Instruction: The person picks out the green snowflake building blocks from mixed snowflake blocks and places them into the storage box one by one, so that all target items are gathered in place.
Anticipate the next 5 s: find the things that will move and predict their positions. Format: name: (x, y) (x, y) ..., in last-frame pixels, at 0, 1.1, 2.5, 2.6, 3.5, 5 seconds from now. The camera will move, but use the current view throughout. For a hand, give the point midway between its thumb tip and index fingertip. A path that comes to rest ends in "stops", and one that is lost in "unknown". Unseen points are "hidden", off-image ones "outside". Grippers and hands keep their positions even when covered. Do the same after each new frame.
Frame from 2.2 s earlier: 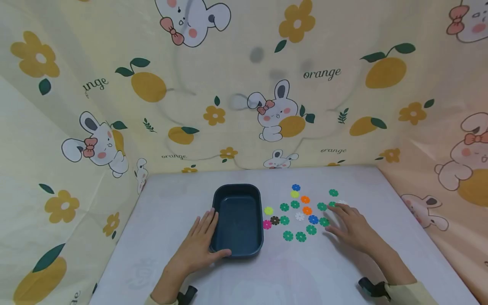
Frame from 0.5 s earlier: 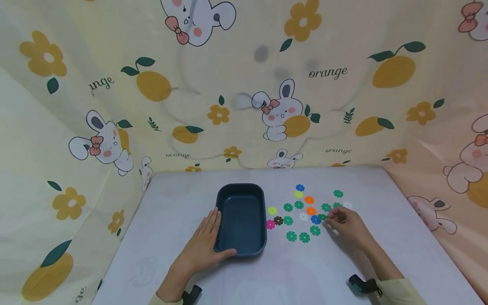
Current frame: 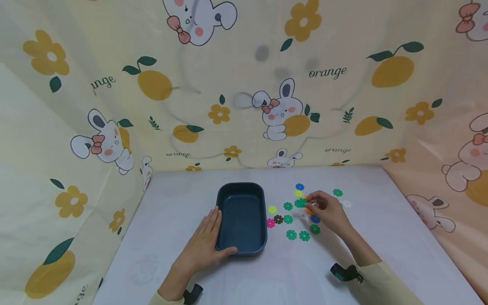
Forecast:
green snowflake block: (303, 202) (241, 214) (228, 234) stops
right hand: (310, 202) (250, 212) (234, 227) (235, 225) (266, 209) (319, 231)

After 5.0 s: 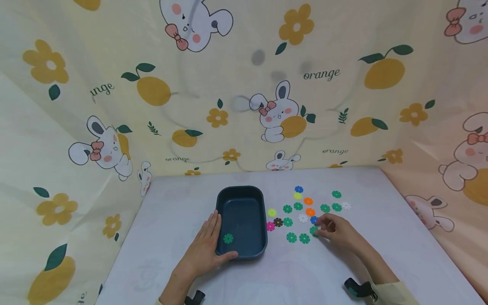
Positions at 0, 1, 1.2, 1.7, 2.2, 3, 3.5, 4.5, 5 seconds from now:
green snowflake block: (314, 230) (314, 230) (313, 230) (302, 218) (277, 212) (243, 217) (231, 221) (229, 228) (229, 229)
right hand: (320, 230) (319, 230) (320, 228) (308, 216) (284, 209) (249, 213) (237, 216) (234, 222) (234, 221)

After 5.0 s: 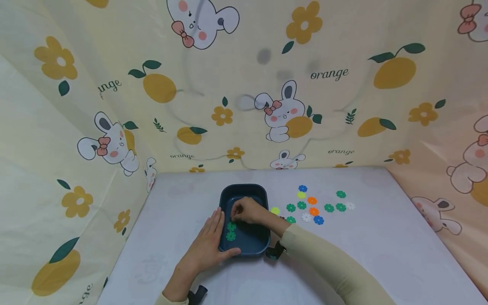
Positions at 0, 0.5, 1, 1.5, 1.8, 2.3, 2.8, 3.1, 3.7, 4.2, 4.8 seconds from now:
green snowflake block: (307, 238) (307, 238) (307, 238) (307, 238) (307, 238) (307, 238) (307, 237) (307, 236) (293, 218) (270, 210) (245, 210)
right hand: (237, 219) (251, 209) (280, 211) (305, 221) (310, 233) (312, 238) (313, 238) (313, 236) (300, 217) (278, 208) (253, 207)

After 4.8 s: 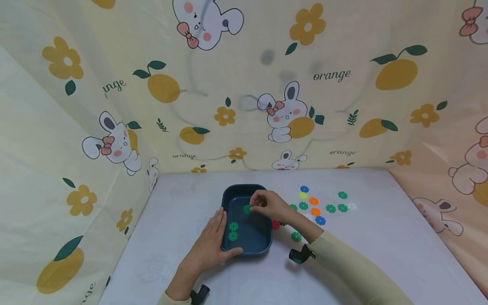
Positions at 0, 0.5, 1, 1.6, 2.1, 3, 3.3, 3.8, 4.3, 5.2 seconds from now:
green snowflake block: (248, 210) (241, 209) (238, 213) (239, 213) (236, 215) stops
right hand: (255, 207) (247, 207) (244, 210) (245, 210) (242, 211) (241, 210) (244, 204) (270, 204) (295, 220) (301, 236)

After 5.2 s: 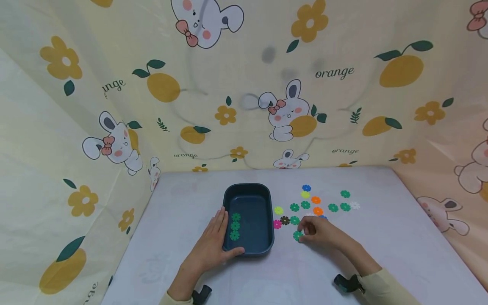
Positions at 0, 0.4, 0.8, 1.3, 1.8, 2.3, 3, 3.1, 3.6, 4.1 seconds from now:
green snowflake block: (298, 236) (298, 236) (298, 238) (295, 235) (285, 215) (266, 204) (246, 201) (245, 203) (241, 205) (239, 207)
right hand: (303, 236) (303, 237) (303, 236) (301, 231) (292, 214) (272, 201) (252, 197) (251, 198) (246, 201) (245, 202)

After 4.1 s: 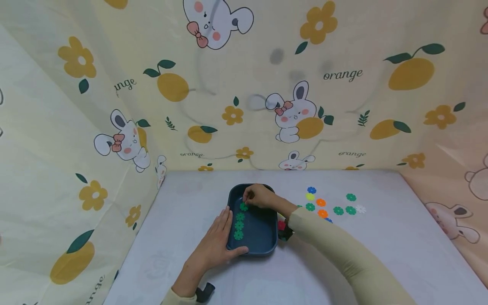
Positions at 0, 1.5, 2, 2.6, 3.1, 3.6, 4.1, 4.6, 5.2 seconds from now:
green snowflake block: (299, 222) (299, 222) (299, 222) (299, 222) (299, 222) (299, 222) (300, 222) (293, 212) (273, 215)
right hand: (250, 203) (252, 196) (276, 199) (299, 213) (304, 221) (304, 223) (306, 220) (300, 210) (280, 213)

